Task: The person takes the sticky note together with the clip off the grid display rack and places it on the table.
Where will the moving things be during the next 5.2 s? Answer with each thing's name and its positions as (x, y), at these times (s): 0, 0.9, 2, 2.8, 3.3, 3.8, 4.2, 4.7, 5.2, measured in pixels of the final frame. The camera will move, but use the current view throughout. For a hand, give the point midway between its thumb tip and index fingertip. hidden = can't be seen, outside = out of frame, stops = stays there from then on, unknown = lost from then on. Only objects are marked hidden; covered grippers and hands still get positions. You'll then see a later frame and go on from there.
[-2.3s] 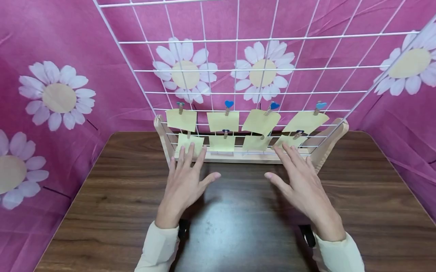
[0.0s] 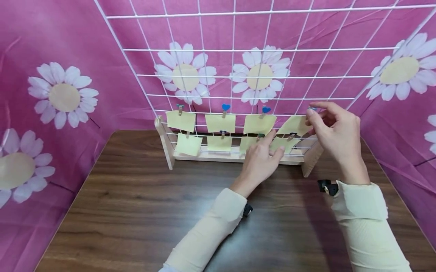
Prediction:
yellow sticky note: (296, 125) (299, 127) (293, 127) (238, 139) (205, 138) (155, 145) (143, 154) (141, 156) (147, 163)
light blue heart clothespin: (312, 112) (313, 114) (312, 113) (328, 129) (333, 141) (334, 155) (333, 164) (331, 169) (330, 174)
left hand: (285, 137) (296, 136) (282, 137) (230, 149) (195, 150) (146, 158) (134, 167) (132, 168) (138, 173)
right hand: (315, 107) (319, 109) (324, 106) (339, 123) (347, 134) (345, 153) (345, 164) (344, 170) (345, 176)

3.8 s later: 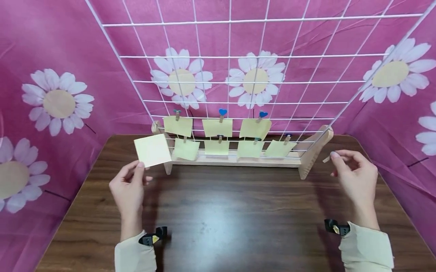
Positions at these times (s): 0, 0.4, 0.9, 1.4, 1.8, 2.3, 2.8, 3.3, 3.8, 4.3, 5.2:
yellow sticky note: (153, 150) (140, 159) (138, 161) (144, 168) (148, 172) stops
light blue heart clothespin: (329, 157) (328, 166) (327, 170) (327, 176) (325, 180) (324, 179) (325, 179) (331, 180) stops
left hand: (143, 163) (131, 172) (129, 174) (135, 178) (139, 181) (140, 181) (138, 182) (147, 169) (192, 155) (224, 146) (244, 137)
right hand: (340, 154) (341, 166) (340, 171) (341, 178) (339, 183) (337, 184) (338, 182) (347, 177) (337, 155) (305, 130) (273, 112)

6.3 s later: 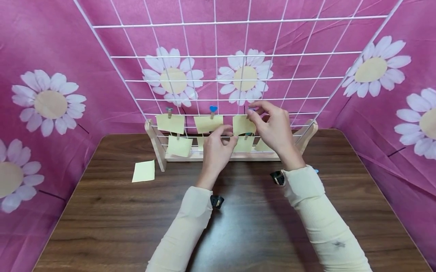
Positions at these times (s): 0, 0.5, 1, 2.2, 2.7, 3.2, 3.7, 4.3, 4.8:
yellow sticky note: (243, 125) (244, 126) (243, 128) (207, 142) (186, 151) (164, 161) (156, 169) (149, 180) (149, 183)
blue heart clothespin: (251, 112) (252, 112) (254, 112) (284, 127) (296, 137) (310, 148) (323, 157) (321, 166) (319, 172)
left hand: (240, 131) (242, 132) (237, 132) (200, 145) (178, 155) (156, 165) (148, 174) (141, 185) (140, 188)
right hand: (253, 107) (254, 109) (260, 105) (295, 125) (308, 135) (323, 147) (336, 159) (334, 168) (333, 174)

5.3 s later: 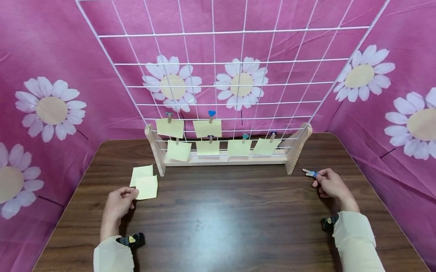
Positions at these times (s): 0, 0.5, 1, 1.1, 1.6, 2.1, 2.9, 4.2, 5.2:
left hand: (138, 195) (138, 194) (138, 193) (137, 194) (139, 184) (158, 170) (192, 148) (202, 135) (197, 136)
right hand: (325, 178) (323, 178) (324, 177) (324, 176) (315, 168) (291, 157) (236, 124) (211, 113) (211, 117)

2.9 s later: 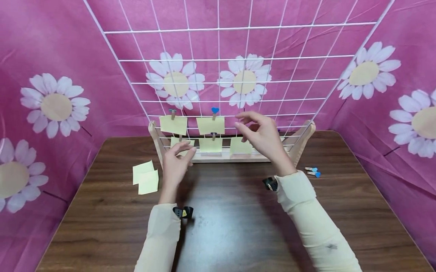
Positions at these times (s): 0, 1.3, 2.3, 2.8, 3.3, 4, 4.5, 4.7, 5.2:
yellow sticky note: (211, 125) (211, 125) (204, 126) (204, 125) (201, 125) (202, 126) (202, 126) (202, 127) (198, 129)
left hand: (195, 145) (205, 132) (201, 133) (198, 133) (195, 132) (193, 132) (193, 133) (192, 134) (189, 137)
right hand: (239, 121) (214, 110) (214, 114) (213, 112) (211, 114) (211, 115) (214, 116) stops

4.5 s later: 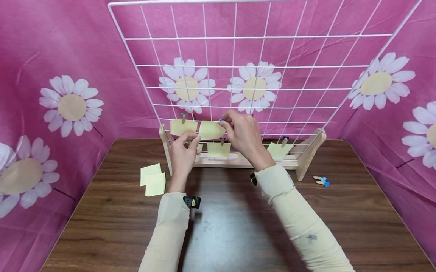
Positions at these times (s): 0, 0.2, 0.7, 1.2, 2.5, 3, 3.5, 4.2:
yellow sticky note: (211, 130) (211, 130) (207, 132) (206, 134) (202, 139) (196, 144) (189, 151) (184, 162)
blue heart clothespin: (221, 119) (222, 120) (223, 117) (230, 118) (259, 130) (269, 135) (282, 140) (296, 147)
left hand: (202, 136) (201, 137) (198, 139) (196, 142) (193, 149) (187, 155) (180, 162) (175, 173)
right hand: (224, 120) (224, 120) (226, 117) (232, 119) (264, 129) (278, 134) (290, 138) (305, 147)

